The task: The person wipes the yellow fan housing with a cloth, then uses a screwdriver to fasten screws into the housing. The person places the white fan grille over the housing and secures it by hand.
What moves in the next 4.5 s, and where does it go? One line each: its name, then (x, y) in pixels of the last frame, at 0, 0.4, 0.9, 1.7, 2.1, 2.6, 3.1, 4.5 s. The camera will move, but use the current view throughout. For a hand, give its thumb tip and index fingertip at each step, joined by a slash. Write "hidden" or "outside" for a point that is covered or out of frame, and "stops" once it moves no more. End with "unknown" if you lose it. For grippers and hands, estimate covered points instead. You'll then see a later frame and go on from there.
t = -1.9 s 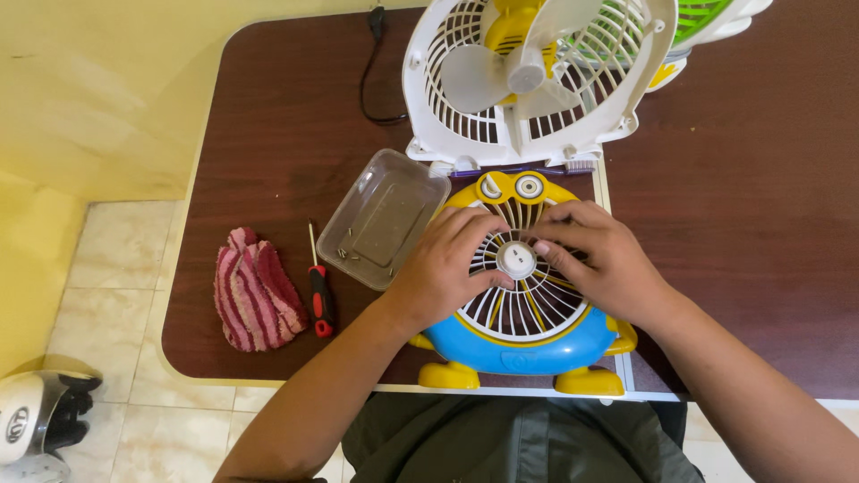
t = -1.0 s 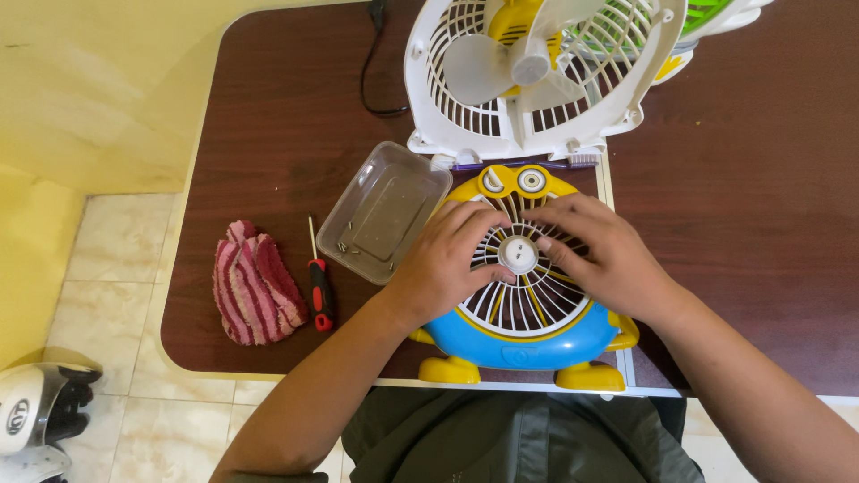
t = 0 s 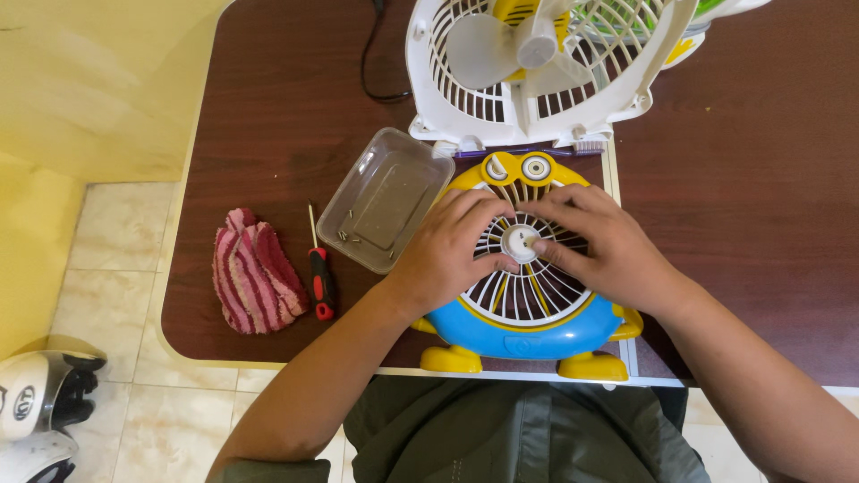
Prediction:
left hand: (515, 269)/(508, 212) (515, 269)/(507, 214) (516, 269)/(508, 212) (502, 233)/(494, 209) (500, 225)/(490, 208) (503, 229)/(494, 214) (501, 229)/(495, 219) (449, 293)/(424, 259)
right hand: (542, 254)/(527, 213) (531, 262)/(533, 227) (530, 266)/(521, 223) (556, 225)/(570, 216) (569, 210)/(561, 200) (574, 208)/(576, 201) (583, 199)/(580, 179) (620, 284)/(630, 246)

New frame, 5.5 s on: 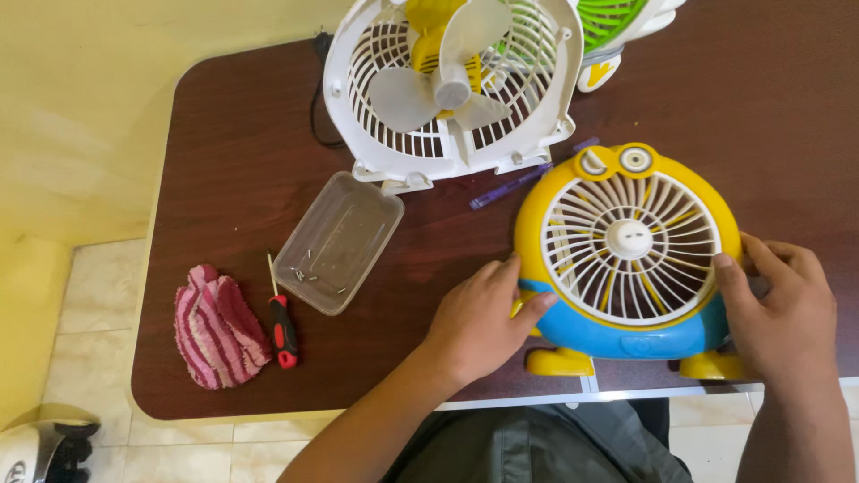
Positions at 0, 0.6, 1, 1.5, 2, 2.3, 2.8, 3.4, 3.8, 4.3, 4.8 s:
yellow and blue fan housing with white grille: (627, 258) (643, 250) stops
purple toothbrush: (529, 177) (549, 165) (522, 200) (435, 267) (280, 285) (254, 285) (247, 283) (246, 295) stops
clear plastic container with screws: (338, 243) (338, 243) (338, 243) (338, 243) (331, 233) (329, 245) (347, 258) (336, 268) (311, 258) (300, 266) (300, 266)
left hand: (554, 298)/(523, 265) (525, 224)/(503, 217) (484, 242)/(476, 238) (410, 319)/(398, 319) (282, 353)/(276, 347) (262, 349)/(252, 344) (242, 339)/(233, 339) (362, 347)/(338, 314) (339, 329)/(327, 316) (336, 277)/(313, 249) (354, 133)/(345, 123)
right hand: (722, 260)/(749, 244) (683, 259)/(697, 232) (588, 279)/(589, 249) (491, 297)/(486, 269) (356, 335)/(336, 283) (342, 324)/(343, 298) (377, 334)/(374, 312) (474, 323)/(466, 283) (569, 297)/(567, 264) (624, 234)/(618, 215) (576, 122)/(573, 76)

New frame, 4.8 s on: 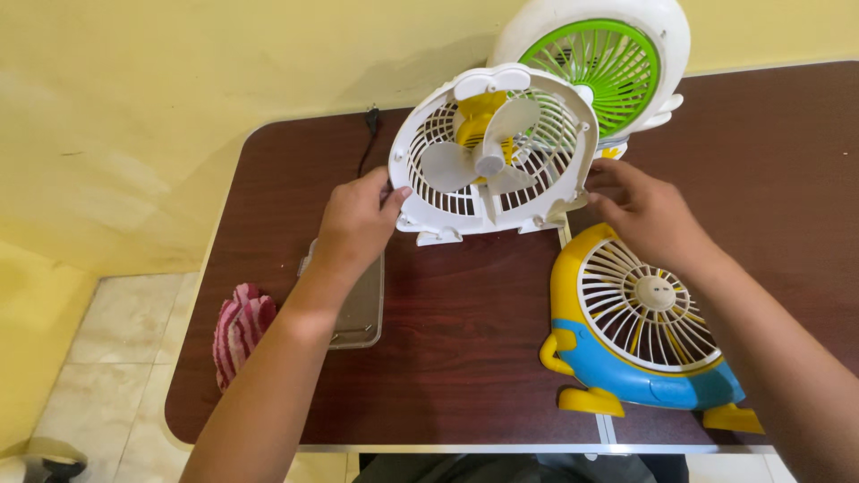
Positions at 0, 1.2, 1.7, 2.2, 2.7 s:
white fan rear housing with blades: (491, 154) (485, 226) (484, 235) (486, 233) (499, 233)
left hand: (409, 189)/(401, 180) (394, 207)/(384, 221) (401, 213)/(393, 226) (418, 218)/(402, 195) (592, 409)/(586, 369)
right hand: (593, 197)/(592, 160) (589, 246)/(581, 243) (586, 255)/(580, 260) (667, 284)/(658, 267) (769, 333)/(779, 302)

